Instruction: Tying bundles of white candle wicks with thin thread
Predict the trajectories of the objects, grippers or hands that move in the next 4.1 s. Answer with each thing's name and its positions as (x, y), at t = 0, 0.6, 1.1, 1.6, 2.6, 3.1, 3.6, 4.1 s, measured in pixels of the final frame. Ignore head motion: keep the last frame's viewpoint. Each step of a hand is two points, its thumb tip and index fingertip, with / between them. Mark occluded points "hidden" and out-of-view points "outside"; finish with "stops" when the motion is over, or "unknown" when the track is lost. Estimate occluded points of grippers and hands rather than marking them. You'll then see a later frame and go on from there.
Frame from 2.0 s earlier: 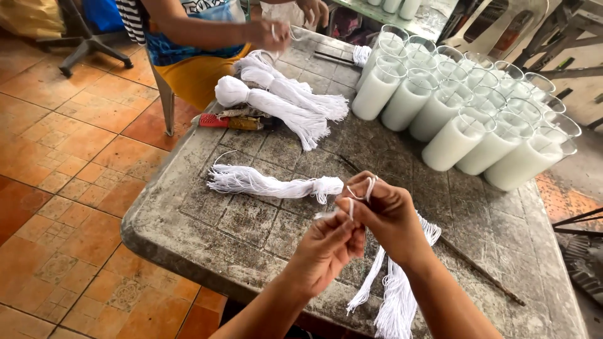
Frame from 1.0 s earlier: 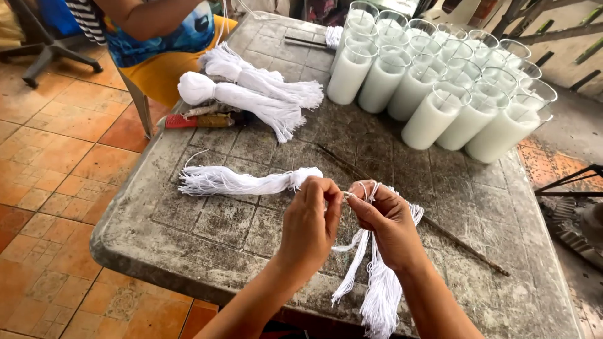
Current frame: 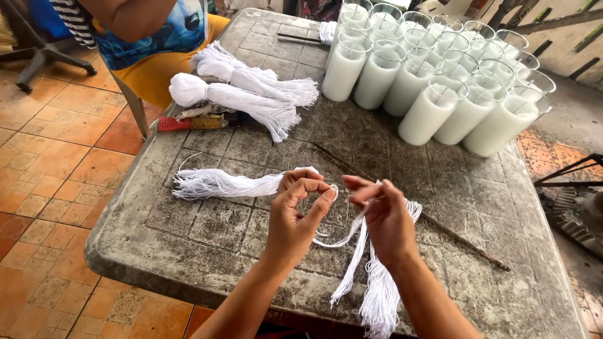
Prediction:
small bunch of looped white wicks: (358, 218) (354, 220) (360, 222) (348, 217) (341, 219) (340, 225) (341, 224) (403, 191)
left hand: (331, 194)/(329, 194) (325, 191)/(324, 195) (321, 194)/(321, 195) (332, 208)/(328, 208) (334, 194)/(333, 193) (331, 224)/(328, 226) (310, 216)/(303, 195) (268, 170)/(274, 185)
right hand: (388, 181)/(363, 203) (347, 205)/(336, 206) (351, 210)/(344, 214) (345, 207)/(334, 209) (358, 199)/(355, 216) (367, 188)/(340, 181) (357, 181)/(337, 164) (499, 148)/(486, 145)

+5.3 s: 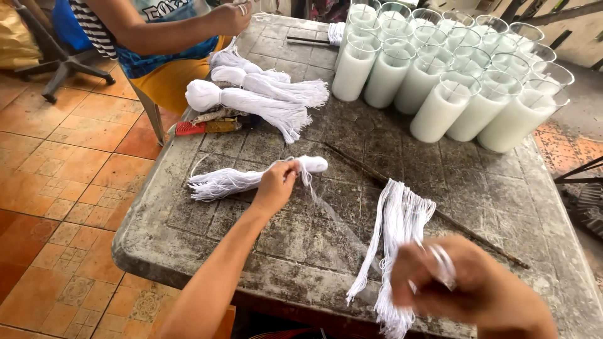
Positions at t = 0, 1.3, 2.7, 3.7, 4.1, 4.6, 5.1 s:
small bunch of looped white wicks: (438, 268) (402, 191) (350, 214) (364, 218) (369, 219) (372, 225) (364, 229)
left hand: (295, 176)/(299, 172) (291, 214)/(284, 213) (317, 215)/(320, 216) (328, 223)/(330, 217) (345, 208)/(341, 210) (346, 206)/(348, 205) (331, 202)/(336, 207)
right hand: (398, 297)/(399, 304) (389, 181)/(391, 178) (321, 224)/(322, 220) (336, 207)/(340, 206) (345, 209)/(349, 207) (355, 208)/(353, 211) (357, 209)/(351, 215)

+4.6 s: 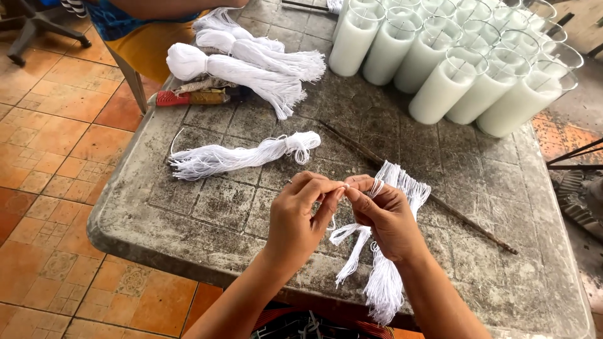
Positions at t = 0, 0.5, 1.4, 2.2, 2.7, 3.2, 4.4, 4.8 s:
small bunch of looped white wicks: (366, 209) (357, 213) (356, 208) (373, 197) (399, 174) (332, 158) (391, 181) (333, 197)
left hand: (340, 189)/(342, 188) (323, 185)/(328, 189) (330, 189)/(330, 194) (352, 199)/(350, 199) (287, 149)/(293, 144) (286, 161)/(294, 140) (255, 211)/(260, 204) (262, 204)/(257, 202)
right hand: (349, 191)/(347, 194) (350, 192)/(343, 198) (348, 209)/(345, 212) (403, 170)/(370, 158) (475, 156)/(474, 161) (309, 161)/(310, 150) (378, 173)/(381, 162) (300, 208)/(303, 199)

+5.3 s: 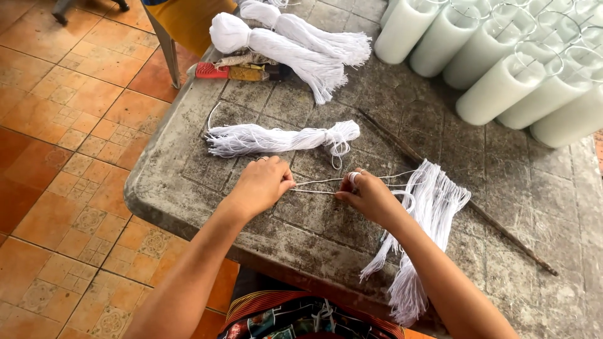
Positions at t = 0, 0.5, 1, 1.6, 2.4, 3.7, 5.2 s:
small bunch of looped white wicks: (372, 188) (369, 182) (422, 183) (406, 191) (408, 208) stops
left hand: (293, 186)/(285, 185) (340, 167)/(352, 157) (345, 177)/(347, 180) (367, 202)/(374, 203) (387, 188)/(379, 185) (370, 180)/(366, 184) (378, 184)/(378, 184)
right hand: (337, 197)/(344, 192) (333, 186)/(335, 180) (389, 185)/(392, 168) (372, 197)/(366, 186) (381, 183)/(384, 177) (396, 182)/(384, 182) (390, 194)/(394, 191)

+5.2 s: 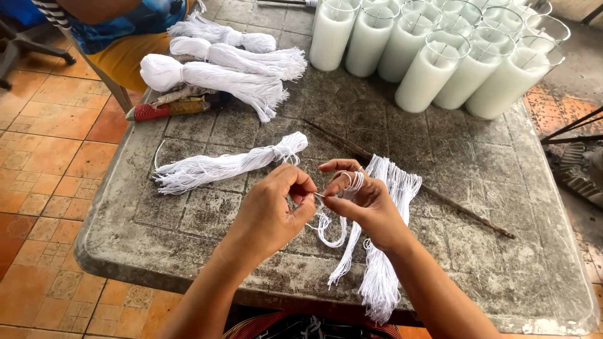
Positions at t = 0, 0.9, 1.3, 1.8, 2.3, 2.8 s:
small bunch of looped white wicks: (345, 215) (378, 193) (344, 200) (325, 197) (341, 199) (374, 211)
left hand: (310, 197)/(310, 197) (268, 154)/(271, 137) (279, 177)/(283, 157) (277, 167)/(280, 153) (279, 168)/(281, 157) (294, 161)/(314, 150)
right hand: (321, 204)/(326, 199) (428, 151)/(413, 143) (306, 183)/(307, 172) (288, 190)/(301, 178) (310, 176)/(316, 176) (339, 229)/(339, 221)

